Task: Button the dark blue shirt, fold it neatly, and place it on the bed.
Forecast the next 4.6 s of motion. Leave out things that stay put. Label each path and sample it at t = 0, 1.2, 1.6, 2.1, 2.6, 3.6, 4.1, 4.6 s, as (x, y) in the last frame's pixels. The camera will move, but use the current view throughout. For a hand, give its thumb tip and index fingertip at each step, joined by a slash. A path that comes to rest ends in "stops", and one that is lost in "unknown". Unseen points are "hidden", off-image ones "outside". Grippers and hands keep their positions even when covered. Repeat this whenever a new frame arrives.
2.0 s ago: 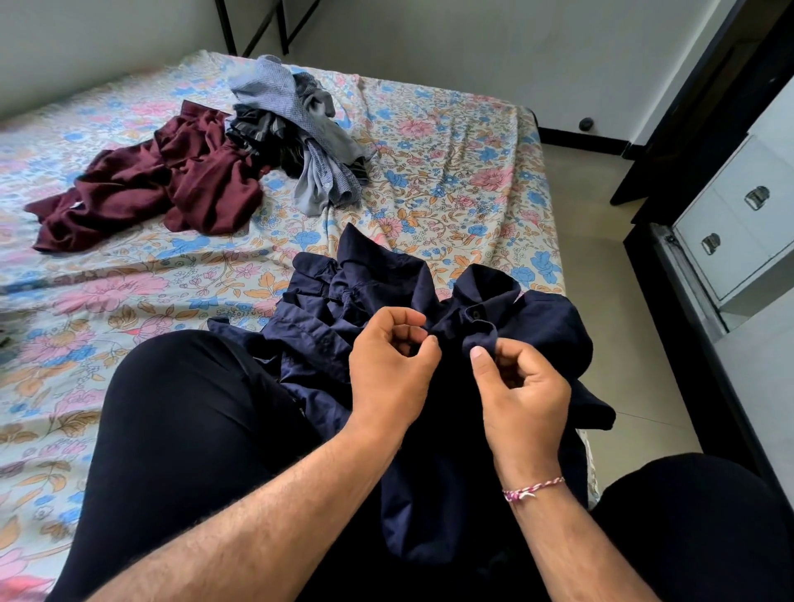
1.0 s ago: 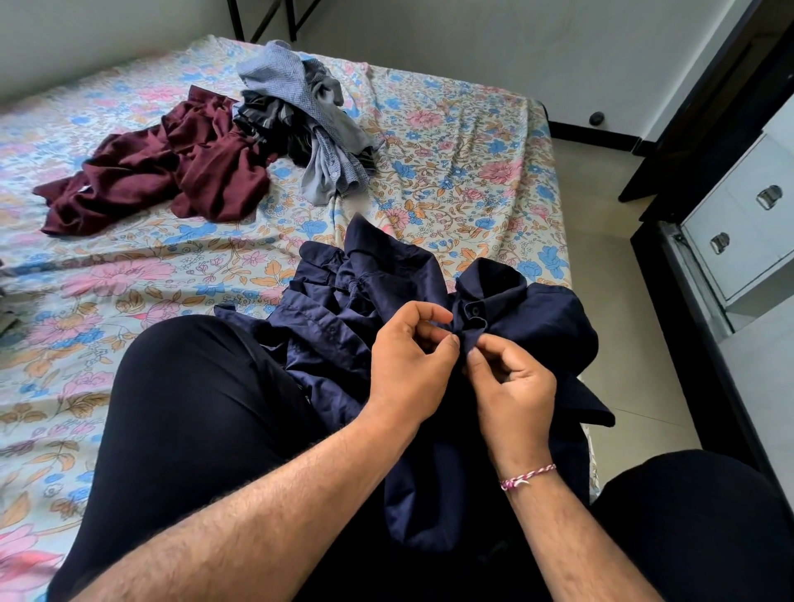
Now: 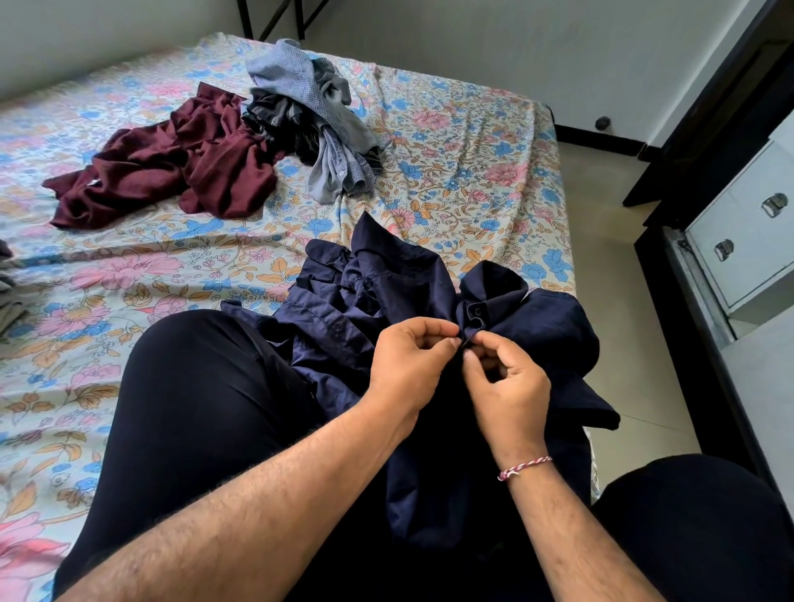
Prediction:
left hand: (455, 342)/(457, 335) (467, 334)/(469, 352) (473, 341)/(472, 357) (470, 338)/(464, 355) (464, 334)/(462, 341) (459, 337)/(462, 350) (454, 332)/(458, 343) (461, 341)/(469, 330)
right hand: (467, 353)/(471, 335) (477, 343)/(468, 333) (480, 341)/(474, 340) (475, 347)/(472, 340) (479, 343)/(482, 337) (462, 355)/(457, 340) (467, 345)/(465, 329) (458, 354)/(468, 316)

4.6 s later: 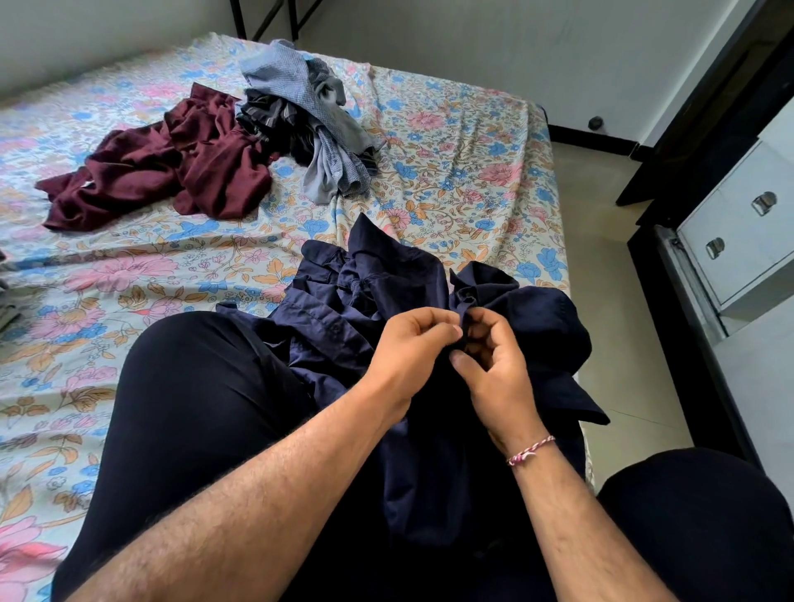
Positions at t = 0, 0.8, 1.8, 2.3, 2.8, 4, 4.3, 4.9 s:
left hand: (457, 339)/(465, 328) (428, 169)/(443, 164) (463, 346)/(461, 339) (462, 339)/(462, 342) (464, 339)/(468, 342) (456, 343)/(464, 351) (456, 334)/(463, 345) (464, 333)/(471, 355)
right hand: (455, 353)/(464, 314) (549, 242)/(551, 256) (497, 361)/(492, 343) (486, 353)/(488, 338) (474, 347)/(475, 336) (461, 358)/(459, 340) (461, 349)/(466, 334) (470, 338)/(470, 335)

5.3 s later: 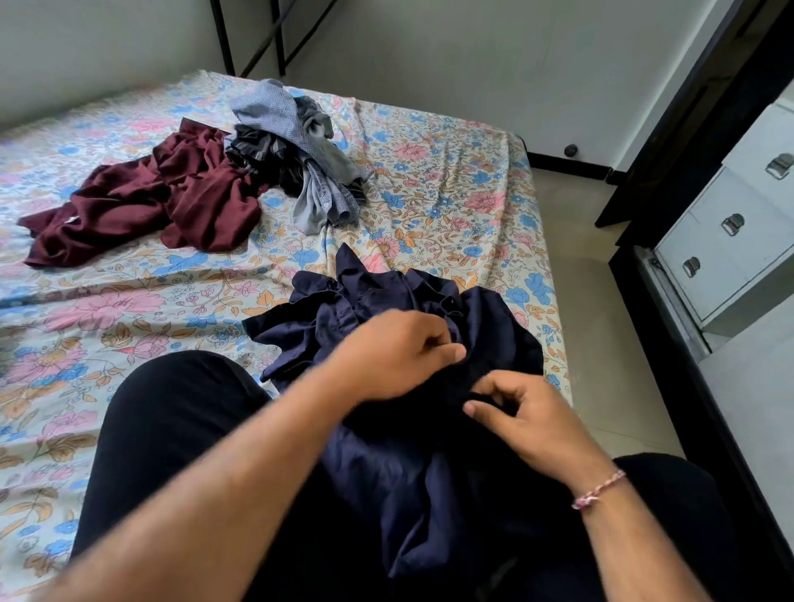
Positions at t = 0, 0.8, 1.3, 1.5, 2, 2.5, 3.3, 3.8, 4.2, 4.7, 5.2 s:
dark blue shirt: (416, 391) (464, 303) (441, 373) (443, 371) (439, 371) (437, 371) (433, 372) (432, 370) (433, 371) (434, 370) (433, 380)
left hand: (461, 350)/(440, 355) (453, 156)/(459, 145) (461, 395)/(457, 376) (466, 389)/(463, 380) (468, 390)/(466, 393) (465, 390)/(467, 390) (451, 384)/(461, 391) (446, 384)/(455, 390) (455, 382)/(461, 397) (456, 391)/(476, 369) (399, 300)/(395, 290)
right hand: (464, 405)/(474, 402) (567, 190)/(579, 197) (484, 399)/(484, 401) (479, 397)/(482, 395) (476, 397)/(482, 392) (480, 400)/(483, 391) (462, 401)/(461, 382) (456, 400)/(453, 381) (466, 395)/(464, 381) (469, 405)/(474, 371) (517, 366)/(517, 366)

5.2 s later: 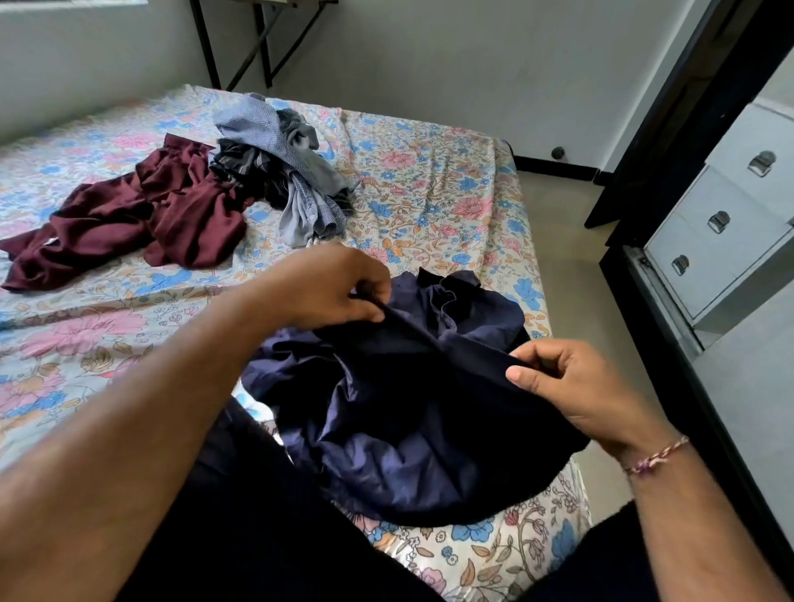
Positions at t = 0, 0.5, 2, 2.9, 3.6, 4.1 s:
dark blue shirt: (419, 395) (466, 330) (427, 392) stops
left hand: (382, 314)/(377, 305) (424, 144)/(432, 134) (451, 406)/(452, 412) (438, 401)/(445, 409) (437, 399)/(446, 413) (430, 394)/(437, 403)
right hand: (504, 377)/(504, 378) (569, 154)/(577, 159) (454, 414)/(463, 408) (465, 412)/(458, 400) (447, 413)/(441, 389) (445, 410)/(438, 393)

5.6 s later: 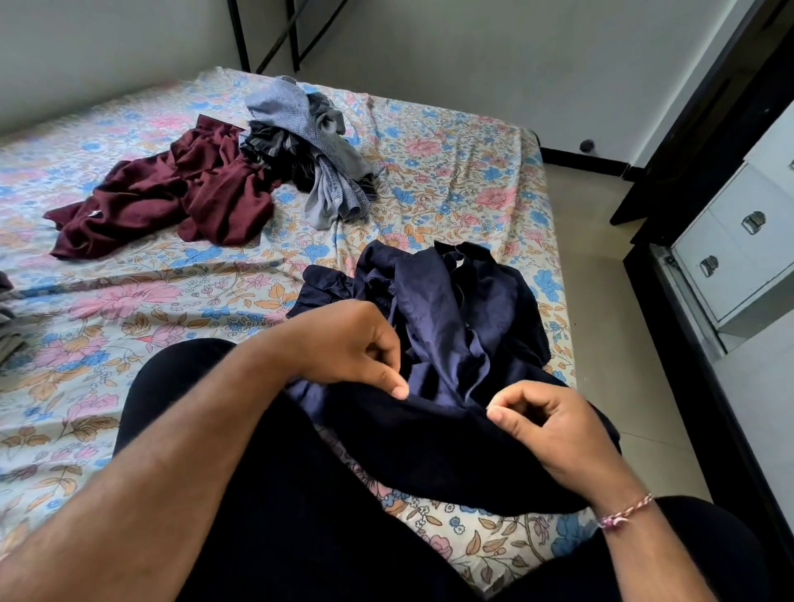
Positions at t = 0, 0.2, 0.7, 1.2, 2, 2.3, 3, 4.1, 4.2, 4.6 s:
dark blue shirt: (449, 379) (448, 382) (433, 330) (427, 331) (400, 336) (401, 340) (406, 342) (418, 346) (418, 346) (411, 350)
left hand: (409, 395)/(393, 381) (395, 411)/(397, 402) (391, 172)/(395, 164) (423, 229)/(436, 226) (413, 253)/(414, 248) (413, 255)/(415, 254) (405, 250)/(409, 241) (432, 315)/(448, 287) (431, 308)/(435, 300) (430, 311)/(433, 302)
right hand: (485, 416)/(493, 419) (492, 428)/(500, 421) (520, 245)/(509, 254) (464, 224)/(451, 228) (425, 249)/(423, 234) (427, 253)/(421, 244) (448, 255)/(436, 249) (452, 310)/(442, 300) (452, 306)/(450, 299) (459, 309)/(456, 301)

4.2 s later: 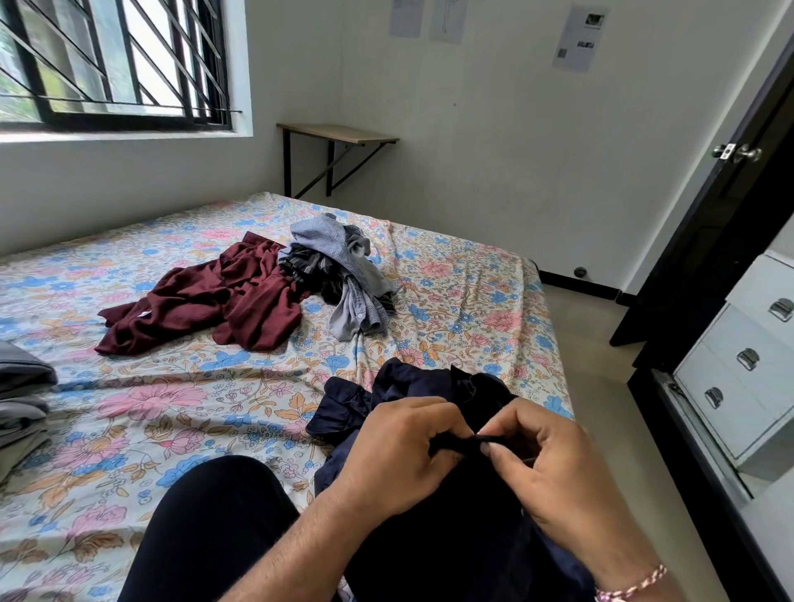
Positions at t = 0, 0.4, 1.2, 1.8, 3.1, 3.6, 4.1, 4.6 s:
dark blue shirt: (449, 487) (441, 490) (449, 497) (468, 512) (449, 526) (449, 530) (459, 531) (452, 528)
left hand: (460, 447)/(465, 440) (460, 449)/(463, 442) (382, 407)/(380, 398) (404, 366)/(410, 361) (455, 409)/(457, 409) (465, 415)/(461, 420) (490, 451)/(480, 444) (482, 448)/(463, 445)
right hand: (481, 447)/(482, 443) (486, 450)/(487, 445) (516, 462)/(519, 459) (528, 449)/(521, 438) (492, 413)/(488, 393) (493, 426)/(488, 403) (494, 451)/(488, 443) (497, 448)/(495, 444)

